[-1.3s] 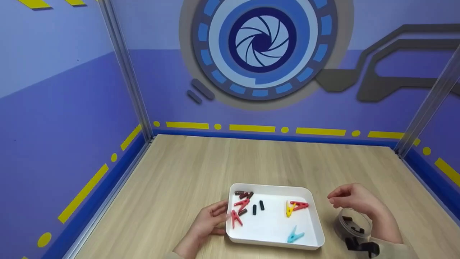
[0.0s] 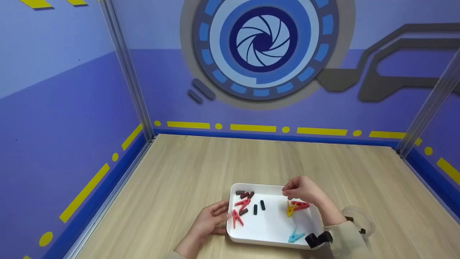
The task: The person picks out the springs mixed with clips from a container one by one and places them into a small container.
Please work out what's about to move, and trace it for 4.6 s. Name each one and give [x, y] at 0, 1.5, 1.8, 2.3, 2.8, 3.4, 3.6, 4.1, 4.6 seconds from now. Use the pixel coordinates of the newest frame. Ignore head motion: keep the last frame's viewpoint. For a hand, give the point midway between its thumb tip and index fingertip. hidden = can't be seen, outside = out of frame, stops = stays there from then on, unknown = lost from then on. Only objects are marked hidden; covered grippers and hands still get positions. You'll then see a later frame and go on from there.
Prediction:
black spring: [262, 205] [269, 207] [270, 207] [268, 199] [275, 198] [281, 199] [285, 200] [294, 201] [307, 198]
right hand: [285, 195] [265, 206] [267, 207] [271, 203] [278, 201] [284, 202] [287, 204] [297, 203] [310, 201]

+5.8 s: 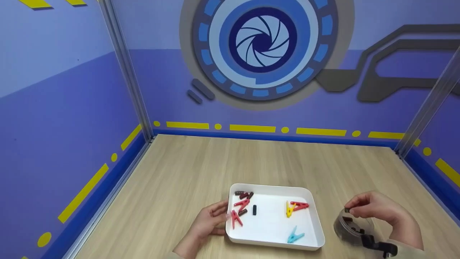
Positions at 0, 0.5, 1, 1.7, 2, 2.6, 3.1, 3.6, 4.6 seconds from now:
right hand: [350, 212] [351, 215] [351, 215] [346, 212] [337, 209] [314, 203] [295, 200] [279, 200] [256, 208]

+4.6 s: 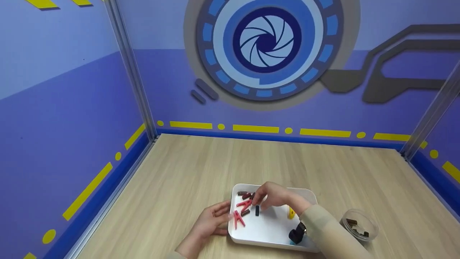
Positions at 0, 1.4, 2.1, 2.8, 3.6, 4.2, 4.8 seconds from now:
black spring: [257, 211] [263, 206] [277, 203] [297, 203] [323, 203] [347, 208] [358, 220]
right hand: [259, 209] [265, 209] [279, 206] [298, 206] [324, 207] [349, 212] [356, 215]

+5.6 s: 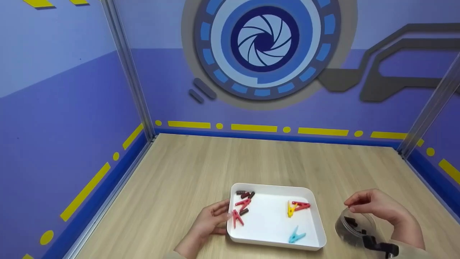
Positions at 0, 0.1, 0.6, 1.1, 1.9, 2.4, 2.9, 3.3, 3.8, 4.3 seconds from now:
right hand: [349, 209] [345, 208] [330, 202] [309, 199] [275, 196] [259, 201] [250, 210] [248, 213] [251, 215] [256, 212]

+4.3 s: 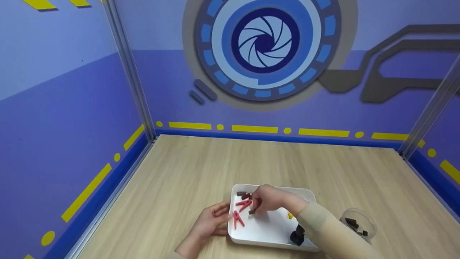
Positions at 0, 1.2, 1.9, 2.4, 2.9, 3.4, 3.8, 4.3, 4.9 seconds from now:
brown spring: [252, 212] [268, 205] [284, 202] [297, 201] [308, 202] [323, 201] [337, 204] [350, 211] hidden
right hand: [257, 213] [272, 206] [289, 204] [301, 204] [312, 204] [327, 204] [341, 208] [354, 214] [354, 215]

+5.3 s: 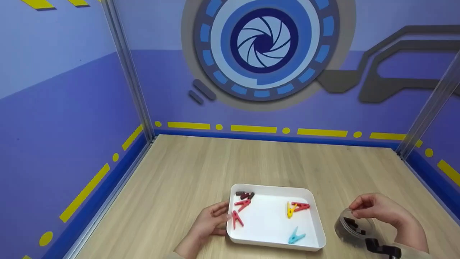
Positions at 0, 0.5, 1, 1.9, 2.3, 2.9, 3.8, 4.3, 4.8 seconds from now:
right hand: [352, 214] [352, 213] [344, 207] [320, 200] [309, 197] [289, 192] [263, 191] [254, 196] [253, 199]

